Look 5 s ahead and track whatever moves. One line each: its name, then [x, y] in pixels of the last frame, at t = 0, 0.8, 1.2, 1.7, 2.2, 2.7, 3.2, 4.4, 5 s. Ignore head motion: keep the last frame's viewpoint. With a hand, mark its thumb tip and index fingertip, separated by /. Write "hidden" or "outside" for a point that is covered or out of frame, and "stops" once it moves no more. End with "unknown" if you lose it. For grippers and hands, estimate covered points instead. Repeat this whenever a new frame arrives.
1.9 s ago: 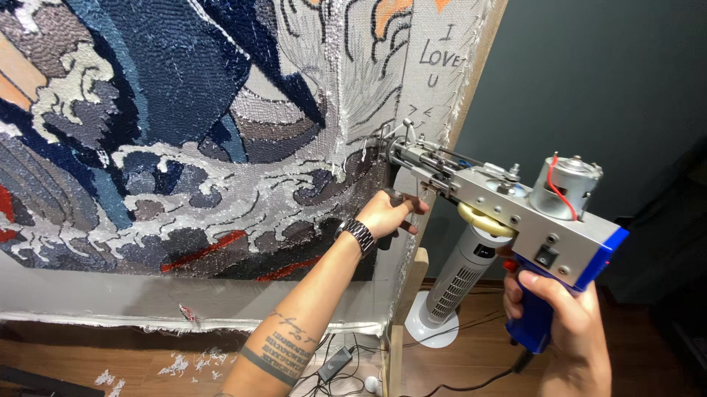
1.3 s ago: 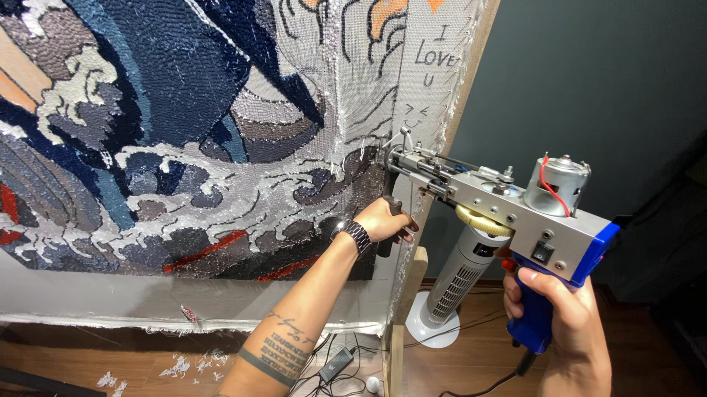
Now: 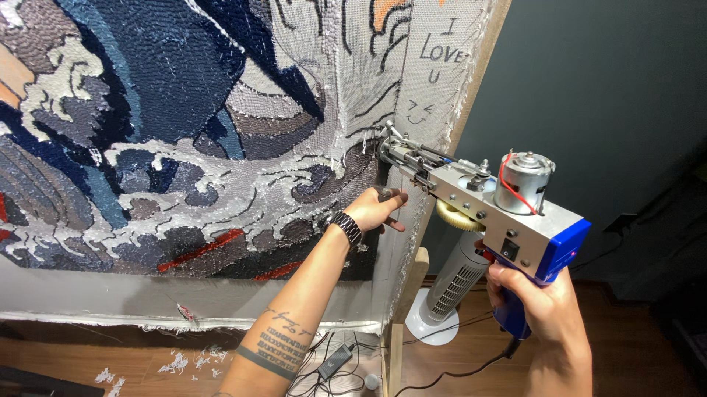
silver and blue tufting gun: [492, 217] [505, 206] [521, 222] [542, 228] [526, 224] [516, 212] [499, 207] [549, 231] [534, 241]
left hand: [408, 196]/[408, 196] [407, 187]/[404, 169] [415, 196]/[429, 200] [427, 220]/[433, 225] [423, 224]/[418, 229] [421, 212]/[413, 223] [409, 198]/[410, 191] [429, 206]/[437, 217] [422, 232]/[429, 244]
right hand: [494, 268]/[489, 261] [507, 258]/[503, 237] [529, 276]/[525, 240] [553, 289]/[545, 252] [538, 282]/[514, 266] [527, 266]/[507, 253] [502, 261]/[495, 252] [557, 292]/[535, 258] [547, 298]/[518, 278]

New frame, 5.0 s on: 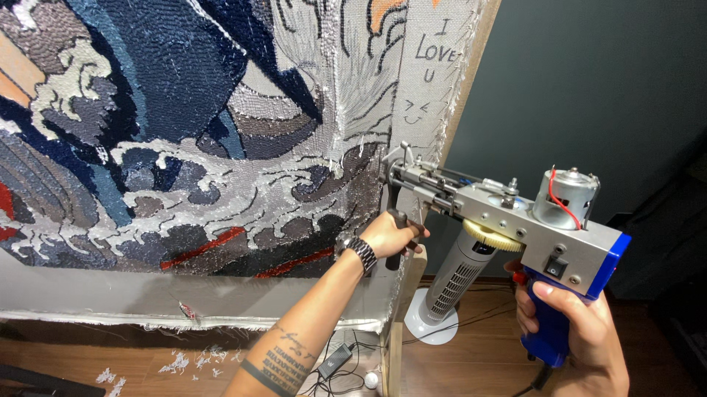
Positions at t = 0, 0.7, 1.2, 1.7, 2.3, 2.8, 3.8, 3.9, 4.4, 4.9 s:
silver and blue tufting gun: [528, 233] [530, 215] [519, 210] [508, 208] [508, 199] [507, 218] [539, 235] [535, 235] [527, 223] [517, 216]
left hand: [420, 227]/[427, 238] [424, 203]/[424, 209] [424, 196]/[424, 207] [417, 192]/[419, 198] [416, 186]/[415, 198] [409, 183]/[393, 188] [427, 208]/[433, 212] [425, 210]/[432, 214] [424, 204]/[423, 213] [418, 197]/[420, 207]
right hand: [539, 286]/[512, 269] [537, 266]/[528, 241] [526, 257]/[510, 243] [510, 253]/[502, 242] [511, 249]/[500, 238] [498, 256]/[509, 272] [532, 275]/[522, 264] [529, 275]/[522, 265] [517, 267]/[525, 263] [508, 257]/[511, 244]

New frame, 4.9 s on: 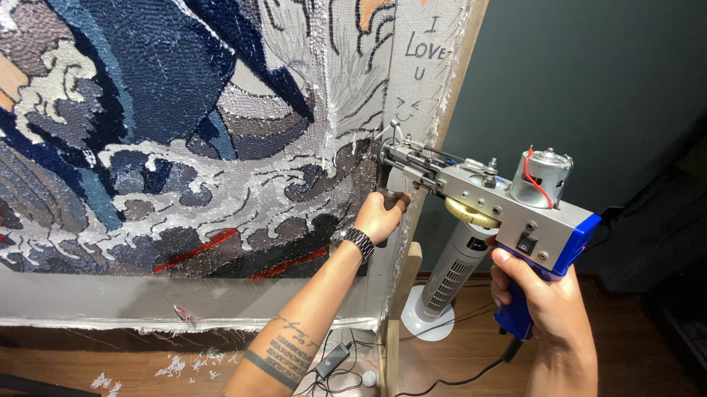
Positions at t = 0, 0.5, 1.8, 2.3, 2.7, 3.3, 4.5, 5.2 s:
silver and blue tufting gun: [505, 213] [487, 204] [497, 211] [531, 226] [544, 236] [520, 223] [487, 210] [493, 204]
left hand: [408, 195]/[411, 205] [399, 189]/[406, 193] [411, 187]/[411, 193] [421, 206]/[412, 219] [428, 214]/[418, 226] [408, 216]/[416, 227] [409, 191]/[408, 205] [409, 184]/[410, 183]
right hand: [496, 253]/[499, 240] [476, 242]/[487, 245] [487, 251]/[489, 242] [526, 272]/[520, 256] [543, 283]/[536, 259] [519, 268]/[518, 252] [479, 247]/[483, 250] [485, 241]/[486, 239]

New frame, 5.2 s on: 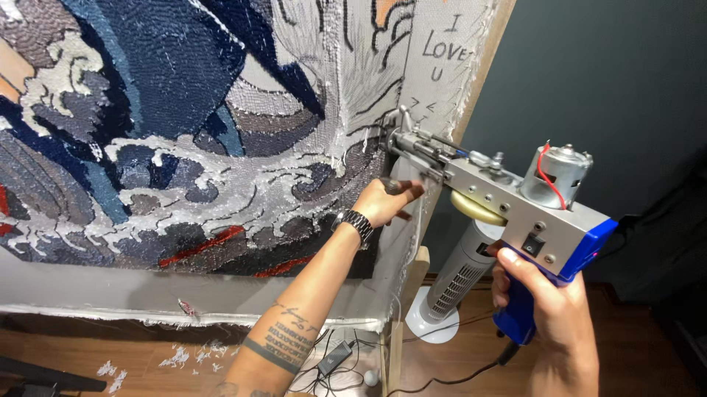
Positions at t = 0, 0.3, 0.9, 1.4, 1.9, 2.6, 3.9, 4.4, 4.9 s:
silver and blue tufting gun: [511, 213] [520, 222] [557, 243] [550, 242] [538, 235] [523, 221] [510, 212] [525, 228] [564, 239]
left hand: [422, 188]/[422, 186] [421, 197]/[427, 198] [449, 209]/[446, 219] [426, 211]/[429, 219] [433, 219]/[427, 229] [426, 199]/[421, 210] [416, 184]/[410, 178] [413, 203]/[428, 204] [433, 216]/[436, 214]
right hand: [503, 253]/[503, 251] [516, 263]/[523, 250] [558, 293]/[539, 273] [552, 293]/[550, 276] [545, 285]/[537, 264] [524, 264]/[525, 252] [500, 252]/[502, 263] [521, 269]/[517, 262] [563, 288]/[552, 268]

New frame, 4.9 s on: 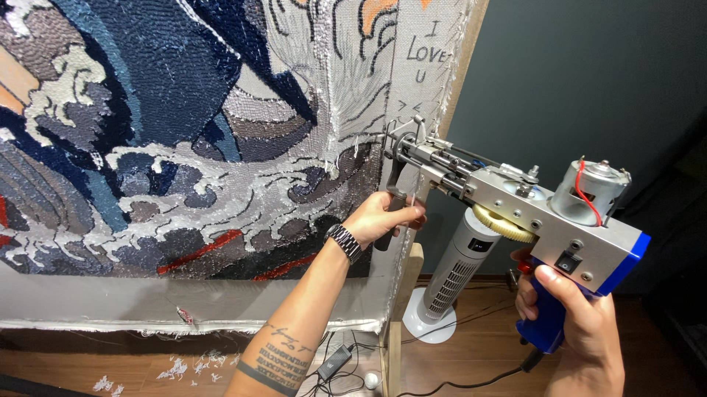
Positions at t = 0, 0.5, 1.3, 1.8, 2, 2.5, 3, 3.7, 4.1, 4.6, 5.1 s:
silver and blue tufting gun: [541, 226] [540, 228] [516, 220] [508, 213] [503, 211] [497, 215] [493, 214] [506, 217] [539, 228] [527, 225] [518, 217]
left hand: [421, 211]/[424, 210] [418, 220]/[405, 222] [408, 222]/[389, 223] [405, 216]/[393, 210] [402, 213]/[395, 204] [395, 197]/[398, 195] [394, 193]/[393, 197] [408, 191]/[410, 198] [411, 209]/[420, 216] [402, 220]/[396, 234] [408, 215]/[394, 224]
right hand: [541, 270]/[531, 253] [544, 275]/[541, 256] [519, 262]/[519, 257] [509, 252]/[508, 249] [505, 248]/[500, 245] [494, 246]/[498, 249] [491, 247]/[489, 251] [507, 252]/[507, 251] [546, 270]/[535, 237] [538, 266]/[524, 243] [527, 256]/[524, 229]

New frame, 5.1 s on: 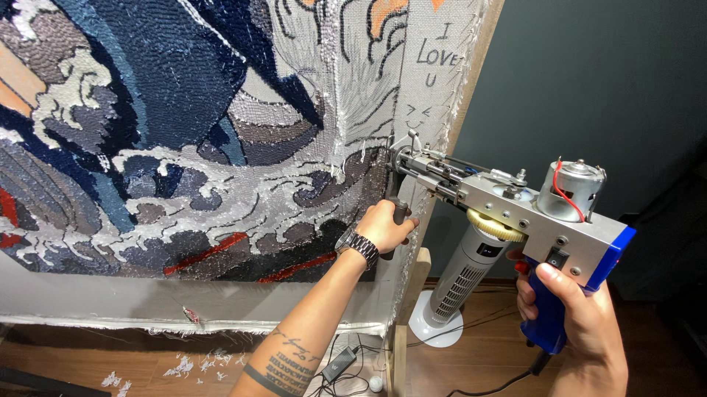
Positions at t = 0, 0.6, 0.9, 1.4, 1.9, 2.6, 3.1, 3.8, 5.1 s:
silver and blue tufting gun: [531, 225] [509, 219] [506, 224] [516, 219] [519, 220] [565, 231] [556, 231] [530, 216] [520, 218]
left hand: [416, 220]/[401, 229] [406, 207]/[401, 218] [399, 206]/[408, 196] [395, 210]/[400, 211] [414, 193]/[413, 189] [427, 213]/[416, 228] [423, 222]/[421, 230] [419, 211]/[421, 216] [412, 191]/[408, 182]
right hand: [541, 267]/[538, 238] [513, 255]/[508, 252] [506, 259]/[510, 270] [518, 254]/[513, 255] [522, 256]/[515, 248] [583, 281]/[560, 240] [572, 281]/[548, 251] [540, 259]/[538, 240] [513, 251]/[506, 249]

